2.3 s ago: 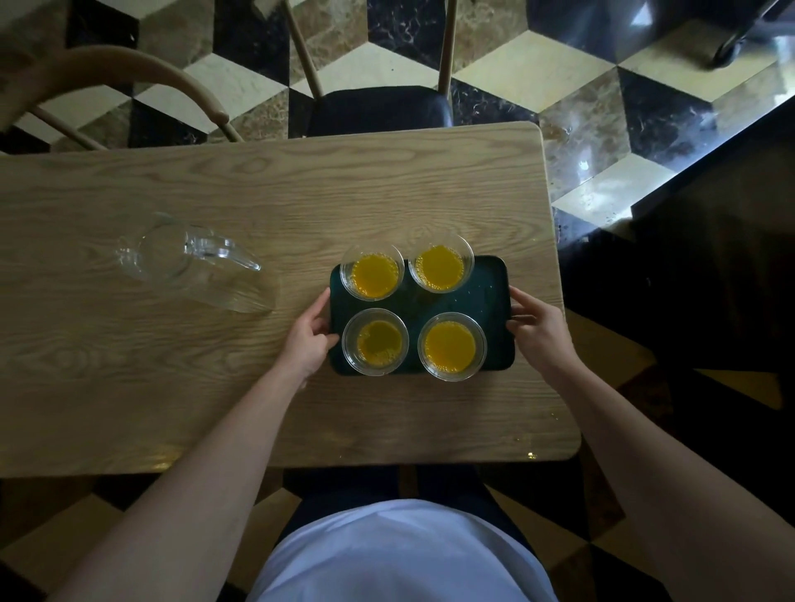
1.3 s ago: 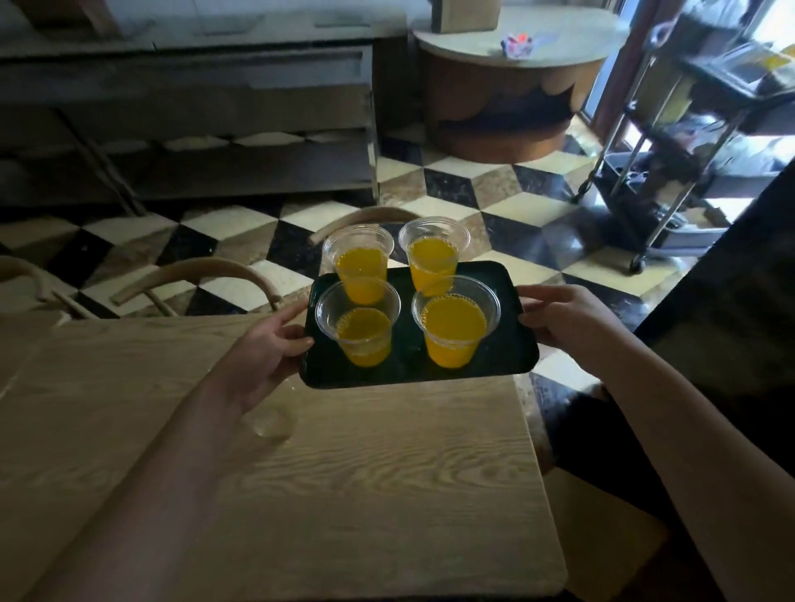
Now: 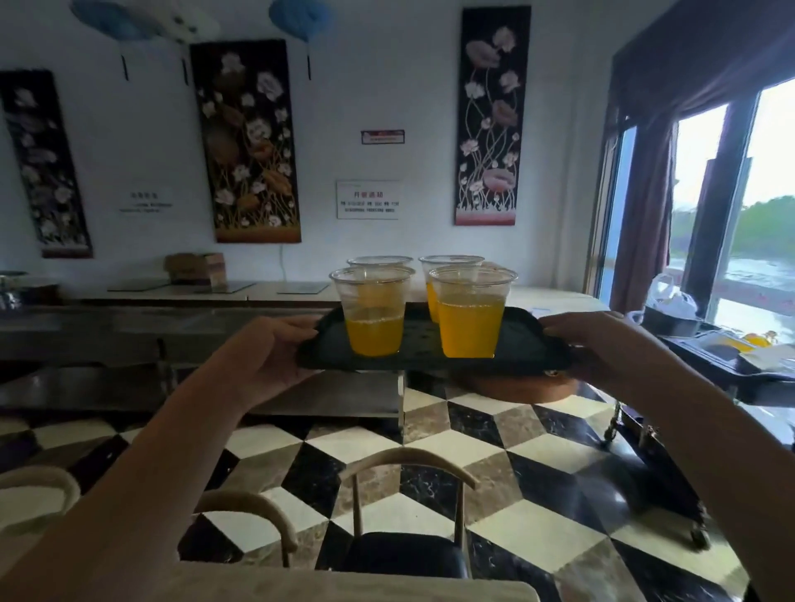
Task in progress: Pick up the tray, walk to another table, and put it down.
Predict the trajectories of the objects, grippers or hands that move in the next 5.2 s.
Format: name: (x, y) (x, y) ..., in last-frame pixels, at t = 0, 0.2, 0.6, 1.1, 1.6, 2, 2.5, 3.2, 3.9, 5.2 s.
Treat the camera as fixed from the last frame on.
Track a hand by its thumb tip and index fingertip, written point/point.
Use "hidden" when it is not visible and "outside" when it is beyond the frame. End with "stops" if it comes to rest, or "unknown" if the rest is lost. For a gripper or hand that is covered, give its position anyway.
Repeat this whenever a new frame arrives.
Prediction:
dark green tray with four cups of juice: (432, 340) (435, 310) (429, 289) (401, 299) (381, 368) outside hidden hidden hidden hidden
left hand: (315, 343)/(340, 330) (312, 313)/(333, 304) (306, 287)/(325, 277) (265, 290)/(282, 279) (145, 413)/(182, 370) unknown
right hand: (546, 335)/(535, 330) (551, 298)/(538, 298) (549, 277)/(539, 279) (517, 288)/(511, 282) (520, 325)/(499, 327) (381, 403)/(354, 393) unknown

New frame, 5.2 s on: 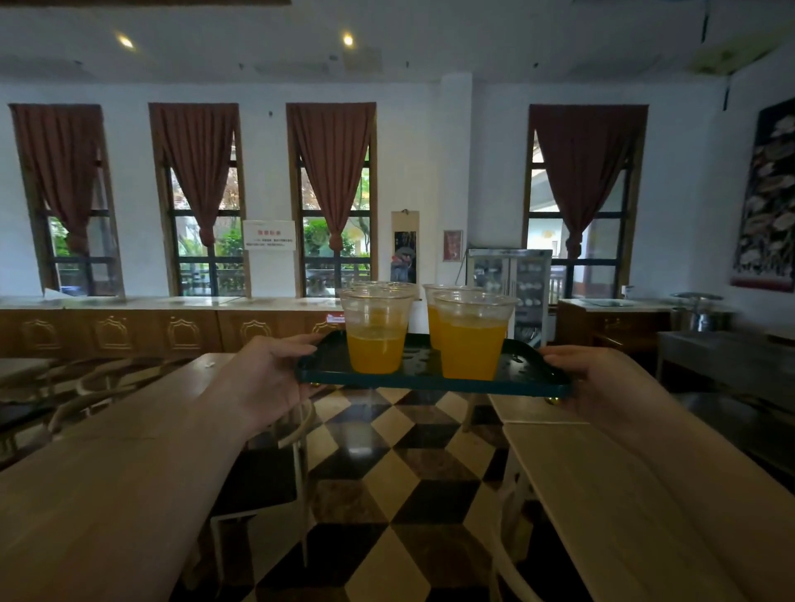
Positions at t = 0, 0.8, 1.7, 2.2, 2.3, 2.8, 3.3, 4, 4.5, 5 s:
dark green tray with four cups of juice: (430, 365) (432, 315) (406, 289) (415, 289) (420, 288) (443, 282) (457, 283) (470, 278) (501, 283) (526, 286)
left hand: (317, 353)/(338, 342) (378, 310)/(386, 305) (372, 284)/(380, 280) (386, 286)/(392, 283) (391, 285)/(397, 281) (417, 280)/(422, 277) (434, 280)/(439, 279) (454, 275)/(459, 273) (485, 279)/(492, 277) (513, 282)/(521, 281)
right hand: (549, 364)/(533, 356) (486, 312)/(480, 309) (442, 288)/(439, 288) (445, 290)/(442, 288) (449, 289)/(447, 287) (468, 281)/(467, 280) (479, 282)/(478, 281) (485, 279)/(487, 278) (517, 284)/(519, 282) (537, 286)/(540, 285)

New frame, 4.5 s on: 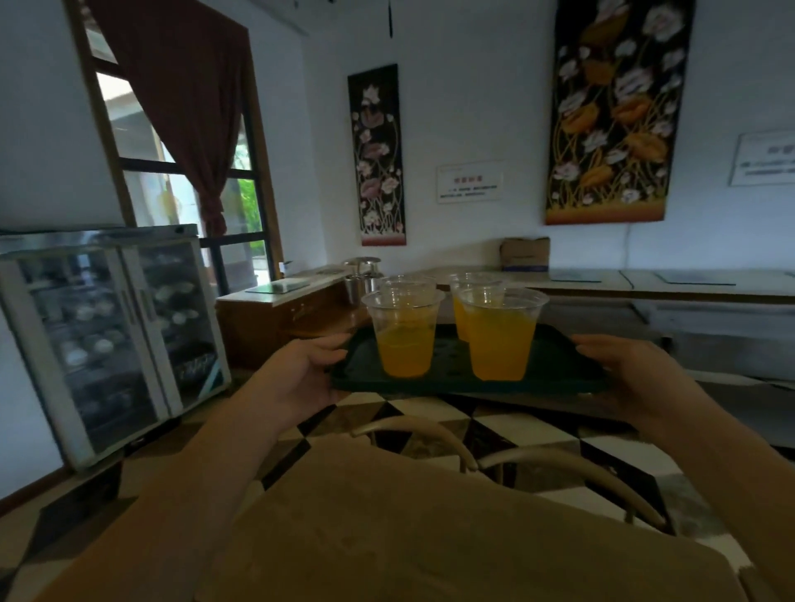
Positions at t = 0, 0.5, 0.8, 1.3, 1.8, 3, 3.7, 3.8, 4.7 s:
dark green tray with four cups of juice: (463, 361) (525, 338) (524, 335) (470, 325) (459, 369) (463, 554) (456, 589) (457, 583) (455, 576)
left hand: (342, 359)/(364, 338) (426, 330)/(442, 318) (440, 327)/(457, 315) (411, 311)/(424, 303) (408, 364)/(419, 351) (399, 547)/(410, 524) (392, 584)/(406, 544) (393, 579)/(408, 537) (396, 568)/(405, 539)
right hand: (581, 353)/(564, 339) (629, 334)/(615, 325) (620, 337)/(607, 326) (541, 334)/(527, 322) (520, 377)/(511, 361) (530, 587)/(529, 561) outside/(520, 601) outside/(522, 598) outside/(517, 588)

